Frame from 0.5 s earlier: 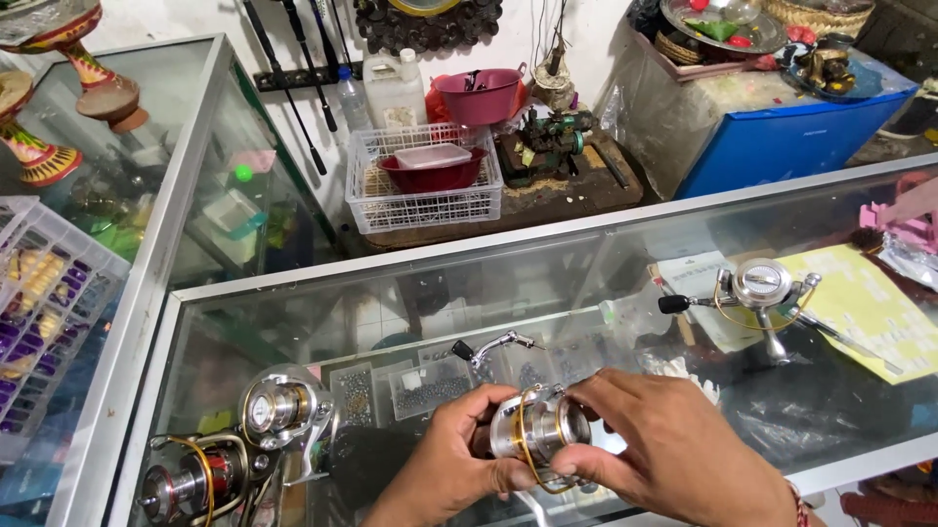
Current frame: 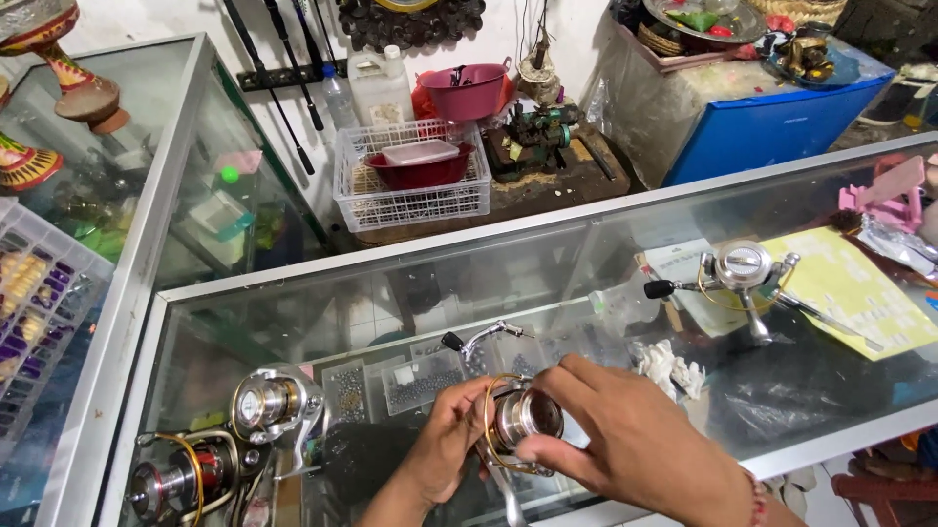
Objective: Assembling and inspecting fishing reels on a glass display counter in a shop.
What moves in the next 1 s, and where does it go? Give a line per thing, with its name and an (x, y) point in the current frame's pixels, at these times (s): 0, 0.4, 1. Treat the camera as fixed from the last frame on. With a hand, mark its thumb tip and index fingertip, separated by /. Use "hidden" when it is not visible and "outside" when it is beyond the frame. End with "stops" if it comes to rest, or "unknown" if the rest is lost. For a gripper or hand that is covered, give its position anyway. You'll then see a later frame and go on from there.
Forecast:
silver spinning reel with gold bail: (519, 420) (483, 440) (469, 433)
left hand: (487, 403)/(528, 390) (465, 383)/(493, 390) (459, 378)/(486, 393)
right hand: (524, 445)/(541, 407) (509, 469)/(468, 432) (467, 462)/(465, 403)

